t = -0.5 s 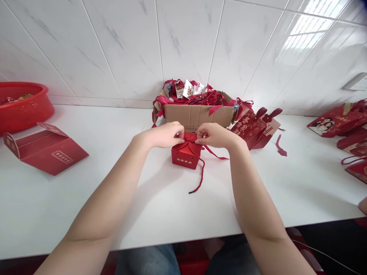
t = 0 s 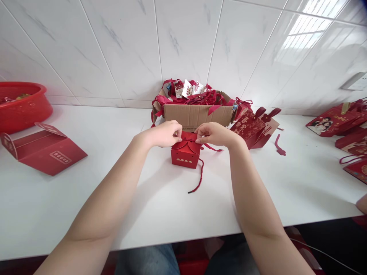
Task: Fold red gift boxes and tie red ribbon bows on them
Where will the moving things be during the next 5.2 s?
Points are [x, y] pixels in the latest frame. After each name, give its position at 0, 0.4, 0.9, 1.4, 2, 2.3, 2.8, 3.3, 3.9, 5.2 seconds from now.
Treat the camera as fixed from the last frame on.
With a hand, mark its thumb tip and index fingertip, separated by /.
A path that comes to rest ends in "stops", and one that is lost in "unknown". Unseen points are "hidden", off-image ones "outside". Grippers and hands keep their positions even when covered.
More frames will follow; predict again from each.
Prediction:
red satin ribbon: [189, 141] [191, 142] [193, 139] [194, 134] [191, 135] [190, 134] stops
left hand: [179, 142]/[177, 142] [182, 143]/[177, 143] [183, 143]/[179, 143] [187, 140]/[183, 137] [190, 133]/[188, 133] [188, 134]/[189, 130] [184, 141]/[180, 140] [183, 140]/[178, 139] [183, 132]/[186, 133] [185, 134]/[184, 128]
right hand: [197, 141]/[202, 142] [201, 145]/[205, 142] [203, 141]/[202, 145] [201, 130]/[196, 132] [192, 138]/[191, 137] [189, 139]/[187, 140] [191, 137]/[190, 139] [191, 139]/[187, 140] [189, 137]/[187, 140] [187, 131]/[193, 124]

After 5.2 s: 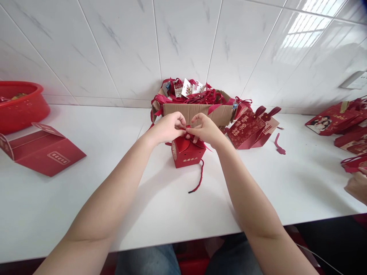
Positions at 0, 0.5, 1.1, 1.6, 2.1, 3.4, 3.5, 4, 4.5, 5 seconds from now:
left hand: [185, 133]/[184, 128] [184, 133]/[183, 125] [186, 133]/[185, 123] [191, 133]/[186, 124] [189, 133]/[185, 124] [188, 136]/[188, 136] stops
right hand: [187, 131]/[193, 124] [184, 132]/[187, 134] [188, 132]/[189, 132] [188, 131]/[189, 132] [188, 131]/[191, 136] [188, 132]/[189, 137] [188, 133]/[193, 141] [191, 137]/[198, 145] [193, 136]/[191, 143] [201, 136]/[200, 133]

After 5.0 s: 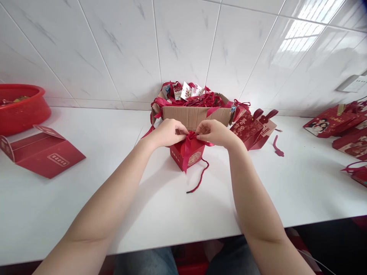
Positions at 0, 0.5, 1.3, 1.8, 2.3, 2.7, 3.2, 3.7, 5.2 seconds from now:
left hand: [184, 137]/[189, 137] [183, 138]/[188, 139] [181, 137]/[185, 138] [181, 137]/[179, 139] [179, 138]/[178, 139] [183, 139]/[187, 136] [178, 136]/[182, 136] [178, 136]/[177, 139] [180, 137]/[186, 135]
right hand: [199, 139]/[198, 135] [197, 134]/[192, 127] [196, 136]/[188, 137] [200, 137]/[187, 139] [202, 141]/[184, 142] [196, 138]/[187, 138] [199, 138]/[188, 140] [202, 142]/[186, 142] [203, 136]/[192, 135]

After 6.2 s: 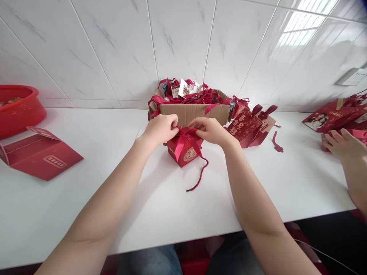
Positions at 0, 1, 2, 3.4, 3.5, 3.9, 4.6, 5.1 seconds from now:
left hand: [175, 130]/[172, 130] [176, 127]/[168, 131] [177, 129]/[169, 131] [183, 132]/[180, 128] [190, 130]/[186, 130] [190, 130]/[186, 133] [189, 130]/[182, 134] [189, 133]/[183, 136]
right hand: [200, 133]/[189, 129] [201, 135]/[185, 132] [205, 131]/[189, 131] [201, 127]/[196, 123] [199, 126]/[197, 122] [193, 131]/[196, 125] [193, 145]/[206, 147] [192, 152]/[203, 153]

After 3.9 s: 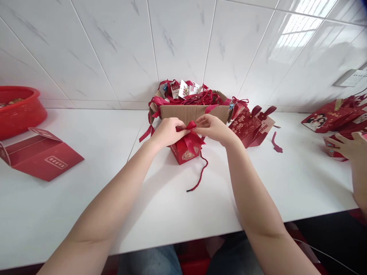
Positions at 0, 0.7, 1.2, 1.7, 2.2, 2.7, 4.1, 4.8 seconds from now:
red satin ribbon: [190, 132] [187, 134] [186, 136] [184, 135] stops
left hand: [190, 131]/[186, 134] [188, 131]/[182, 135] [189, 134]/[183, 136] [179, 125]/[183, 128] [178, 131]/[177, 130] [174, 130]/[174, 129] [180, 138]/[164, 141] [161, 148]/[156, 145]
right hand: [193, 131]/[196, 126] [193, 145]/[206, 148] [192, 153]/[203, 153] [194, 128]/[189, 121] [191, 134]/[183, 135] [193, 135]/[184, 137] [199, 128]/[197, 125] [192, 156]/[186, 118]

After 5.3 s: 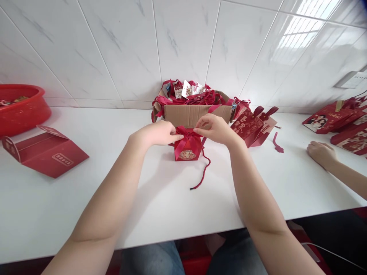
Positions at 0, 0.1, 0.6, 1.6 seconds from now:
small red gift box with gold print: [188, 147] [188, 146] [186, 143] [264, 166]
red satin ribbon: [187, 135] [187, 135] [185, 134] [273, 154]
left hand: [183, 140]/[167, 142] [183, 143]/[165, 143] [175, 153]/[160, 159] [174, 152]/[162, 159]
right hand: [194, 131]/[197, 130] [190, 138]/[190, 129] [190, 151]/[183, 125] [264, 164]/[276, 148]

